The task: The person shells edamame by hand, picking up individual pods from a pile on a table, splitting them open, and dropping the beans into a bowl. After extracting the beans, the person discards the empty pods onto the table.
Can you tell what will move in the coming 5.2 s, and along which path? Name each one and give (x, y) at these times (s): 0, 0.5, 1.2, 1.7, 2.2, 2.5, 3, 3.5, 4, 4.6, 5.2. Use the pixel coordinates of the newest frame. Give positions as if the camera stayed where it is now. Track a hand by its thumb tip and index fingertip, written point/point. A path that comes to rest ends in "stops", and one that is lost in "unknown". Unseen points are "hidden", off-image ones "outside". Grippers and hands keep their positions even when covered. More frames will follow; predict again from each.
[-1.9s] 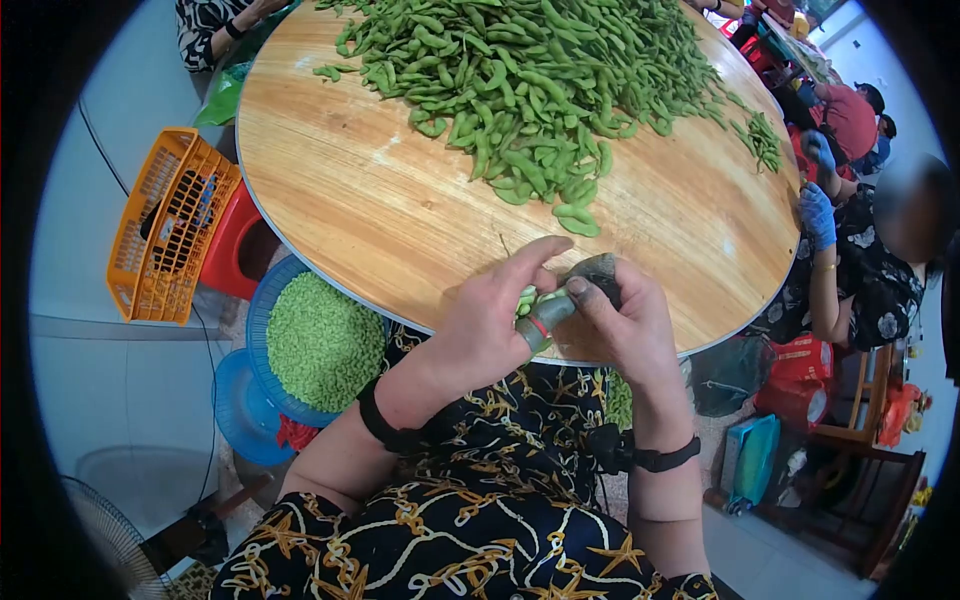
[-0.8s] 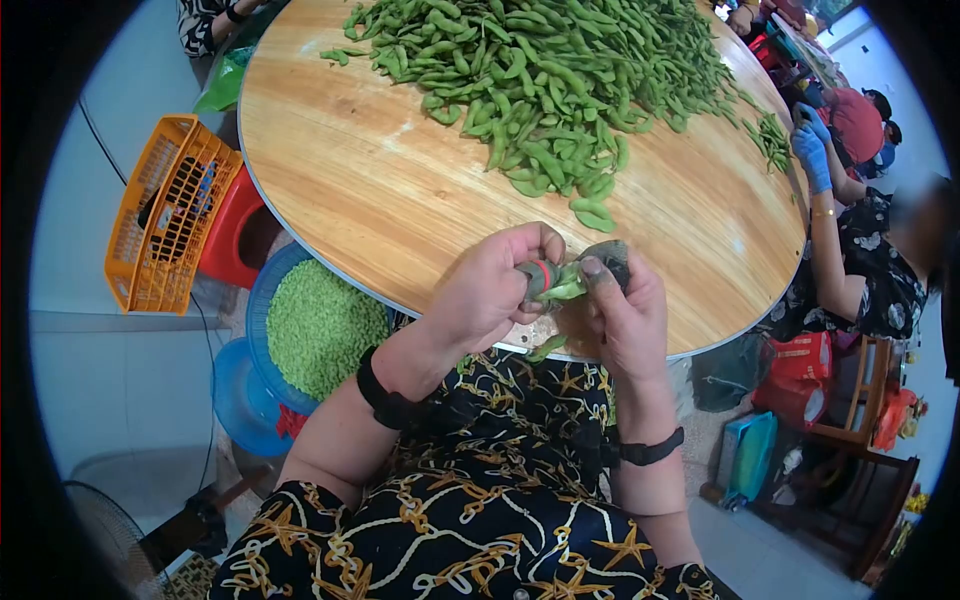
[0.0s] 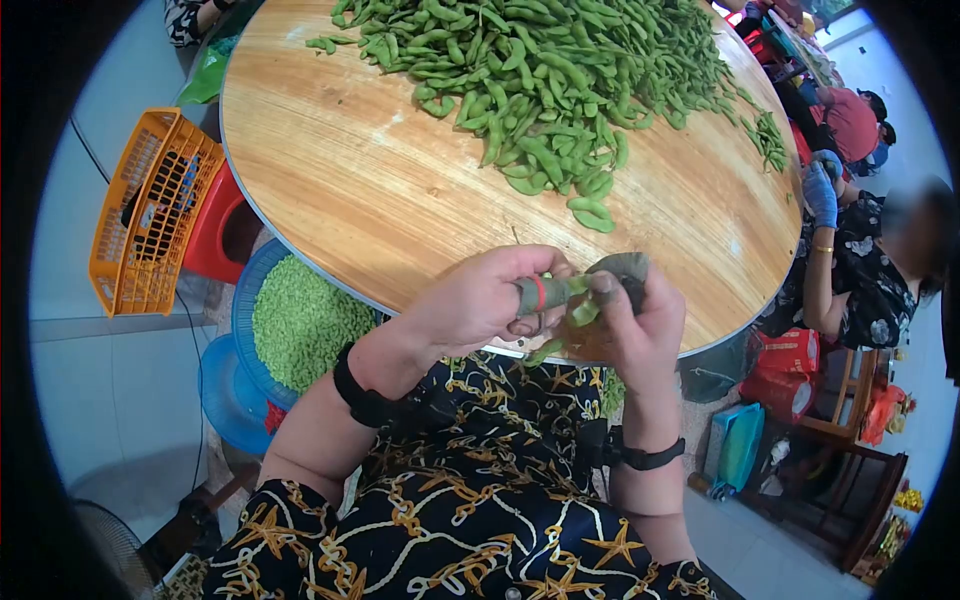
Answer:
green edamame pod: (582, 298) (563, 446) hidden hidden hidden hidden hidden hidden hidden hidden hidden
green edamame pod: (593, 222) (589, 220) (579, 257) (570, 295) (576, 264) (578, 271) (560, 323) (461, 377) (461, 377) (461, 377) hidden
green edamame pod: (586, 206) (586, 206) (586, 206) (586, 206) (586, 206) (586, 206) (586, 206) (583, 259) hidden hidden hidden
green edamame pod: hidden hidden hidden hidden hidden hidden hidden hidden hidden (626, 187) (603, 273)
handful of shelled beans: (543, 277) (541, 273) (538, 267) (553, 296) (541, 281) (540, 290) (520, 277) (500, 264) hidden hidden hidden
left hand: (563, 297)/(573, 296) (527, 246)/(543, 248) (576, 283)/(577, 256) (585, 303)/(589, 290) (576, 302)/(576, 277) (568, 300)/(578, 252) (556, 313)/(569, 271) (534, 263)/(541, 240) (345, 236)/(363, 210) (335, 321)/(334, 292) (609, 323)/(634, 281)
right hand: (595, 281)/(596, 282) (612, 238)/(612, 233) (632, 280)/(607, 285) (604, 319)/(588, 337) (593, 300)/(583, 318) (640, 272)/(620, 267) (585, 306)/(570, 309) (595, 276)/(598, 268) (597, 308)/(589, 294) (644, 201)/(659, 197) (625, 292)/(614, 287)

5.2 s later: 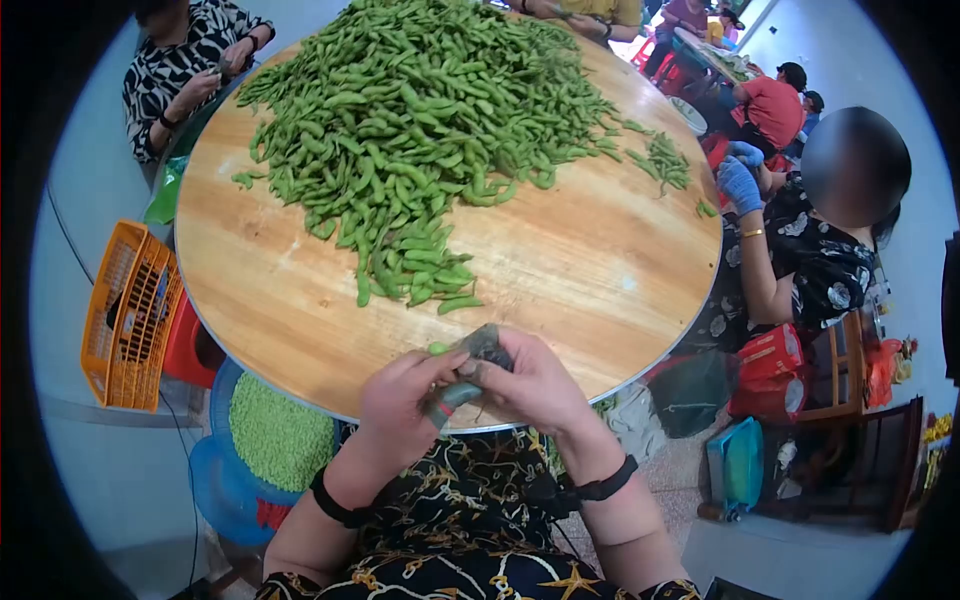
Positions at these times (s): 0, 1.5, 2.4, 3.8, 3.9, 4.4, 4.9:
green edamame pod: (441, 349) (428, 332) hidden hidden hidden hidden hidden
green edamame pod: hidden hidden hidden (433, 325) (443, 348) (431, 382) (426, 357)
left hand: (461, 391)/(465, 351) (436, 344)/(434, 329) (444, 362)/(453, 322) (439, 367)/(443, 337) (439, 363)/(437, 342) (434, 357)/(419, 356) (446, 376)/(440, 356)
right hand: (466, 362)/(459, 359) (463, 346)/(465, 348) (454, 341)/(457, 354) (452, 351)/(464, 353) (455, 349)/(462, 352) (454, 385)/(442, 409) (455, 375)/(450, 388)

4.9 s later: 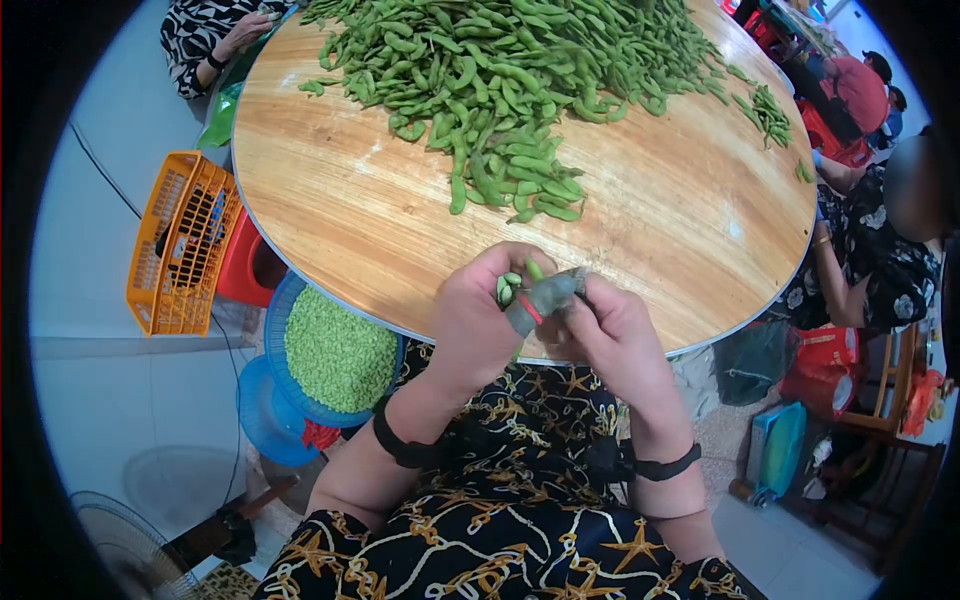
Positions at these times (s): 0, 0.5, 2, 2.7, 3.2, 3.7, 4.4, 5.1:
green edamame pod: hidden hidden (514, 270) (582, 247) (620, 236) (592, 254) (556, 271) hidden
left hand: (557, 296)/(552, 273) (526, 257)/(531, 235) (485, 274)/(497, 247) (524, 276)/(525, 269) (558, 353)/(568, 350) (594, 336)/(600, 336) (543, 278)/(548, 261) (520, 264)/(516, 260)
right hand: (564, 297)/(556, 311) (546, 276)/(547, 285) (523, 283)/(520, 272) (545, 292)/(525, 310) (629, 248)/(617, 261) (610, 271)/(601, 259) (570, 292)/(579, 289) (543, 276)/(546, 288)

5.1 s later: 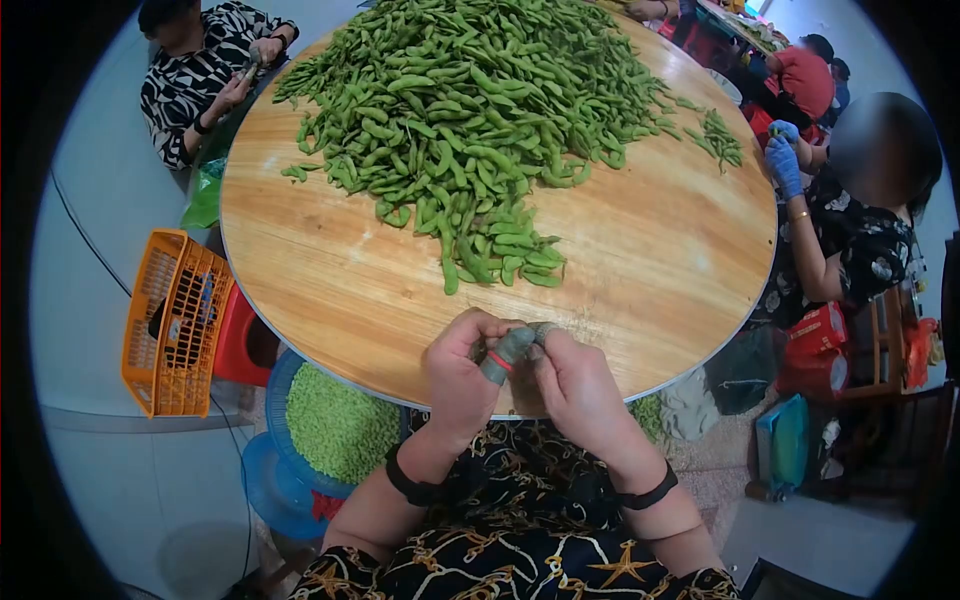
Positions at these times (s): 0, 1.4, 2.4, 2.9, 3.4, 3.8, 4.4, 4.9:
green edamame pod: hidden hidden (530, 306) (516, 321) (538, 316) (555, 327) (545, 347) (541, 417)
handful of shelled beans: hidden hidden hidden hidden hidden (501, 359) (478, 353) (459, 349)
left hand: (513, 336)/(509, 333) (508, 339)/(515, 322) (510, 310)/(521, 289) (516, 324)/(518, 318) (520, 336)/(517, 307) (542, 349)/(537, 312) (537, 361)/(547, 331) (459, 311)/(468, 304)
right hand: (535, 345)/(539, 354) (550, 327)/(549, 328) (550, 311)/(542, 327) (539, 329)/(528, 352) (548, 330)/(544, 353) (550, 333)/(549, 334) (560, 314)/(559, 330) (534, 374)/(545, 356)

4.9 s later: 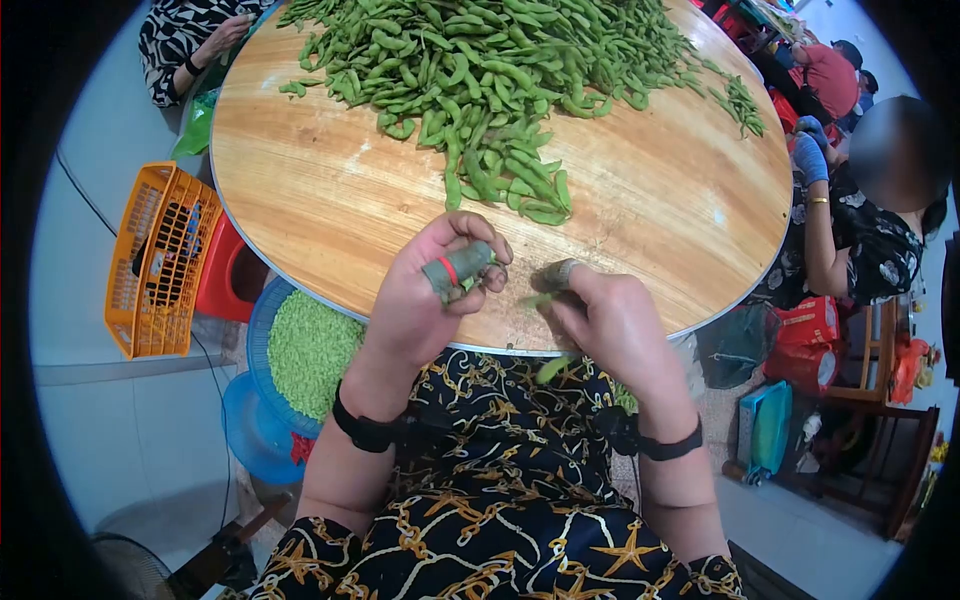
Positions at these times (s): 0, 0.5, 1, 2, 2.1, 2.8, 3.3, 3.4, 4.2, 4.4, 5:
green edamame pod: (562, 190) (562, 190) (564, 226) (534, 248) (531, 252) (534, 258) (546, 249) (556, 248) (554, 310) (550, 295) (544, 301)
handful of shelled beans: (471, 280) (467, 257) hidden hidden hidden (508, 281) (503, 280) (509, 289) hidden hidden hidden
left hand: (475, 236)/(486, 229) (497, 246)/(499, 213) (532, 287)/(569, 242) (535, 271)/(533, 266) (533, 273)/(530, 268) (551, 282)/(542, 270) (532, 281)/(530, 258) (538, 289)/(531, 248) (522, 308)/(560, 284) (527, 289)/(537, 275) (524, 284)/(524, 263)
right hand: (549, 318)/(563, 299) (575, 202)/(588, 199) (584, 246)/(593, 246) (567, 283)/(554, 302) (564, 290)/(552, 313) (561, 289)/(558, 293) (565, 277)/(568, 259) (567, 268)/(577, 242) (566, 269)/(558, 282) (560, 263)/(551, 276) (556, 273)/(558, 271)

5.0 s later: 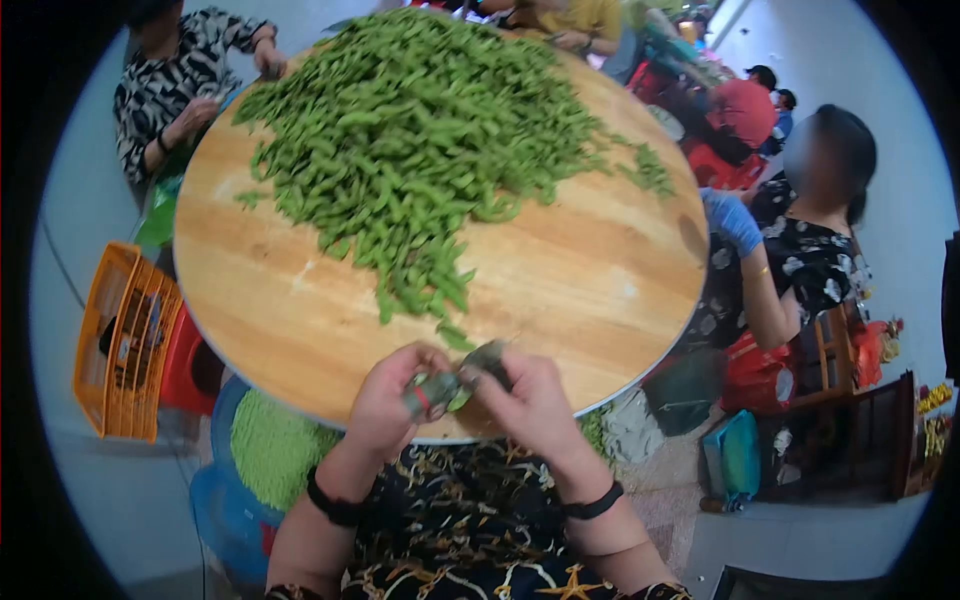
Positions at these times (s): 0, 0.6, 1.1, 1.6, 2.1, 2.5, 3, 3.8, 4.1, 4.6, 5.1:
green edamame pod: hidden (473, 360) (469, 350) (437, 374) (417, 354) (433, 353) (444, 355) (433, 364) (433, 374) (430, 473) hidden
handful of shelled beans: hidden (383, 369) (331, 374) (361, 381) (391, 387) (415, 392) (431, 393) (414, 381) hidden hidden hidden
left hand: (444, 383)/(442, 366) (406, 361)/(413, 348) (357, 358)/(354, 344) (438, 381)/(444, 363) (435, 380)/(439, 374) (454, 386)/(447, 371) (456, 387)/(447, 348) (444, 370)/(448, 343) (427, 365)/(439, 342) (333, 365)/(350, 365) (211, 423)/(203, 404)
right hand: (468, 372)/(471, 369) (502, 367)/(509, 353) (476, 358)/(489, 349) (454, 377)/(455, 395) (464, 393)/(456, 413) (461, 393)/(456, 403) (470, 372)/(468, 377) (461, 354)/(459, 370) (462, 352)/(459, 365) (480, 365)/(483, 360) (471, 333)/(473, 329)

